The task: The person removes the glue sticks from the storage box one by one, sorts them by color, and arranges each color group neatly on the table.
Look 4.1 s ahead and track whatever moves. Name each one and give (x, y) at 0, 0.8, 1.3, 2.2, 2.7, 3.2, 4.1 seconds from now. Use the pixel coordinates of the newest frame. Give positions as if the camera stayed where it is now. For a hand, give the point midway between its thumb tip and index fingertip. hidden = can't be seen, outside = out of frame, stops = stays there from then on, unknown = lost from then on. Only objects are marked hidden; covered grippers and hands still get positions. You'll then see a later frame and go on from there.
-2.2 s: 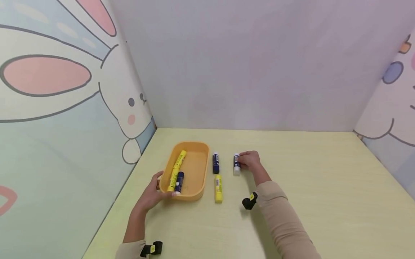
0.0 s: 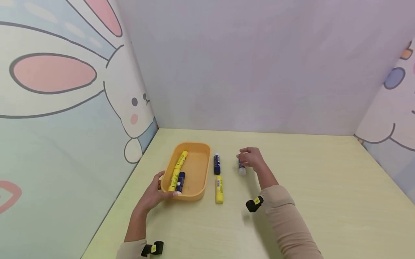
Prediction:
right hand: (240, 154) (223, 149) (208, 149) (187, 159) (182, 169) (181, 176) (178, 180)

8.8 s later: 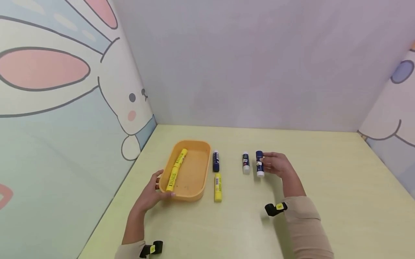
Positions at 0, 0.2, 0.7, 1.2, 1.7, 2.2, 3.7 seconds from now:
dark blue glue stick: (260, 164) (263, 164) (268, 162) (272, 164) (272, 165) stops
right hand: (264, 158) (267, 158) (272, 157) (276, 159) (276, 160) (278, 159) (260, 148)

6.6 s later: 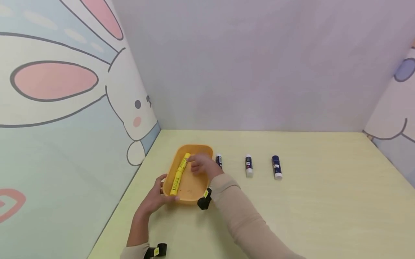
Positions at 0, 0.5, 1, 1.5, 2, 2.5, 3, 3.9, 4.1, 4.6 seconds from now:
yellow glue stick: (184, 162) (184, 162) (181, 165) (180, 165) (180, 165) (185, 164) (188, 162) (200, 167) (203, 169) (213, 177)
right hand: (186, 160) (183, 160) (181, 163) (181, 165) (181, 166) (184, 165) (188, 160) (201, 166) (205, 167) (215, 176)

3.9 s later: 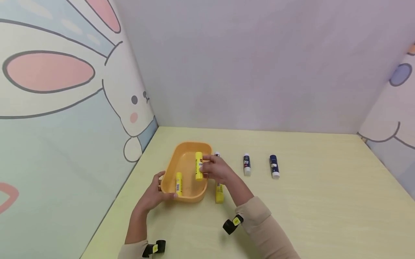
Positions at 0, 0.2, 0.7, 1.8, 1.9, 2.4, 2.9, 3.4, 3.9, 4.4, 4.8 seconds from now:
yellow glue stick: (199, 165) (202, 168) (212, 175) (226, 186) (229, 187) (240, 189) (248, 190) (248, 190) (249, 190) stops
right hand: (200, 164) (204, 166) (214, 175) (230, 186) (232, 187) (244, 190) (251, 191) (251, 192) (253, 191) (252, 187) (245, 178)

